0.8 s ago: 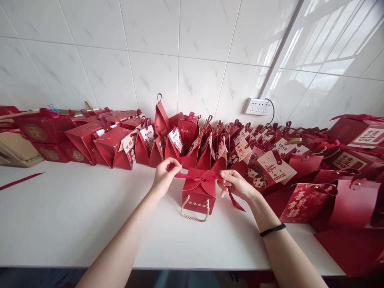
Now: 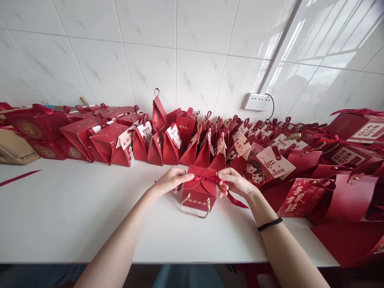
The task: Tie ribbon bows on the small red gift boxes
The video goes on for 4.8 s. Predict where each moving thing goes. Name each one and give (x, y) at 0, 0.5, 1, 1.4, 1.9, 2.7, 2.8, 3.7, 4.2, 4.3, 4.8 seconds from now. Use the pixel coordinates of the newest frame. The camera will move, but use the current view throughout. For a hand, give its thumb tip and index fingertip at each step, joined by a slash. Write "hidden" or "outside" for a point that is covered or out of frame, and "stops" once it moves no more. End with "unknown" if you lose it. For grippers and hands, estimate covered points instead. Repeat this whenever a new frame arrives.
small red gift box with gold rope handles: (200, 190) (199, 189) (199, 191) (201, 193) (202, 194) (206, 195) (205, 194) (205, 197) stops
left hand: (194, 175)/(181, 182) (187, 175)/(175, 182) (186, 178)/(175, 184) (190, 184)/(179, 191) (190, 175)/(191, 175) (205, 169)/(203, 174) (207, 167)/(204, 171) (197, 177)/(199, 178) (203, 173)/(205, 179) (203, 172)/(204, 181) (202, 173)/(203, 184)
right hand: (218, 174)/(221, 184) (218, 183)/(221, 188) (221, 175)/(221, 183) (203, 181)/(196, 181) (202, 173)/(197, 175) (202, 173)/(200, 175) (202, 173)/(201, 175) (201, 175)/(209, 172) (204, 174)/(208, 174) (204, 173)/(208, 175) (202, 182)/(204, 183)

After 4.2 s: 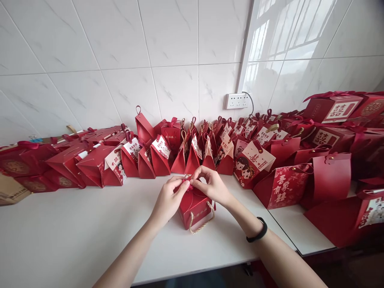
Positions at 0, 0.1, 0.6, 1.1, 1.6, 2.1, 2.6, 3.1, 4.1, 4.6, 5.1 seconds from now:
small red gift box with gold rope handles: (195, 207) (195, 207) (193, 207) (195, 207) (191, 208) (192, 221) (195, 269) (195, 270) (197, 269) (199, 266) (199, 266)
crimson satin ribbon: (189, 186) (189, 187) (189, 187) (190, 186) (182, 187) (188, 215) (192, 260) (194, 257) (196, 262) (197, 259) (197, 259)
left hand: (189, 181)/(193, 186) (189, 180)/(193, 188) (188, 182)/(191, 192) (186, 181)/(183, 192) (179, 187)/(176, 199) (171, 212)/(170, 228) (168, 250)/(154, 280) (169, 251)/(163, 280) (175, 261)/outside (173, 254)/(167, 283) (172, 253)/(167, 282)
right hand: (191, 181)/(194, 181) (190, 181)/(194, 182) (189, 190)/(192, 191) (191, 188)/(192, 190) (194, 192)/(192, 193) (218, 212)/(205, 219) (230, 249)/(226, 252) (218, 203)/(210, 213) (210, 264)/outside (218, 254)/(233, 280) (225, 250)/(242, 273)

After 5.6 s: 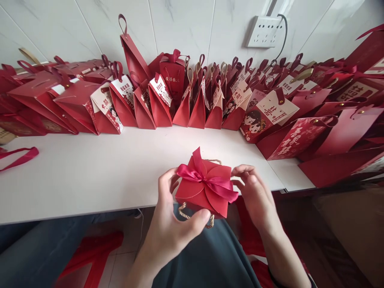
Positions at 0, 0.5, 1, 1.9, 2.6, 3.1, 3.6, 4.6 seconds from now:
small red gift box with gold rope handles: (204, 188) (195, 162) (195, 161) (204, 191) (210, 192) (209, 193) (209, 192) (207, 195)
crimson satin ribbon: (204, 178) (196, 150) (196, 151) (204, 181) (210, 189) (210, 191) (210, 188) (207, 187)
left hand: (200, 199)/(184, 169) (164, 168)/(157, 154) (179, 148)/(177, 148) (191, 179)/(191, 167) (205, 182)/(206, 186) (205, 180)/(206, 186) (205, 179)/(205, 184) (188, 167)/(175, 188)
right hand: (247, 175)/(233, 176) (237, 194)/(232, 194) (196, 182)/(212, 136) (216, 214)/(223, 164) (231, 215)/(235, 234) (245, 224)/(248, 246) (197, 233)/(193, 243) (238, 165)/(241, 185)

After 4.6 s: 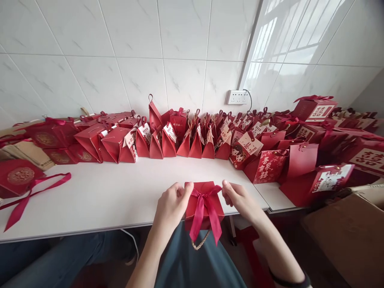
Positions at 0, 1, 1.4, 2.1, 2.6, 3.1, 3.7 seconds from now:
small red gift box with gold rope handles: (203, 205) (204, 205) (204, 204) (210, 208) (224, 214) (226, 218) (244, 217)
crimson satin ribbon: (203, 198) (202, 198) (202, 194) (209, 207) (230, 222) (231, 222) (245, 215)
left hand: (190, 183)/(181, 199) (184, 190)/(184, 204) (185, 185)/(183, 202) (203, 209)/(204, 213) (226, 244)/(246, 249) (227, 250)/(248, 254) (228, 190)/(228, 176)
right hand: (222, 181)/(229, 199) (218, 187)/(221, 202) (214, 232)/(214, 183) (218, 221)/(231, 184) (226, 230)/(255, 192) (227, 231)/(258, 191) (247, 231)/(271, 191)

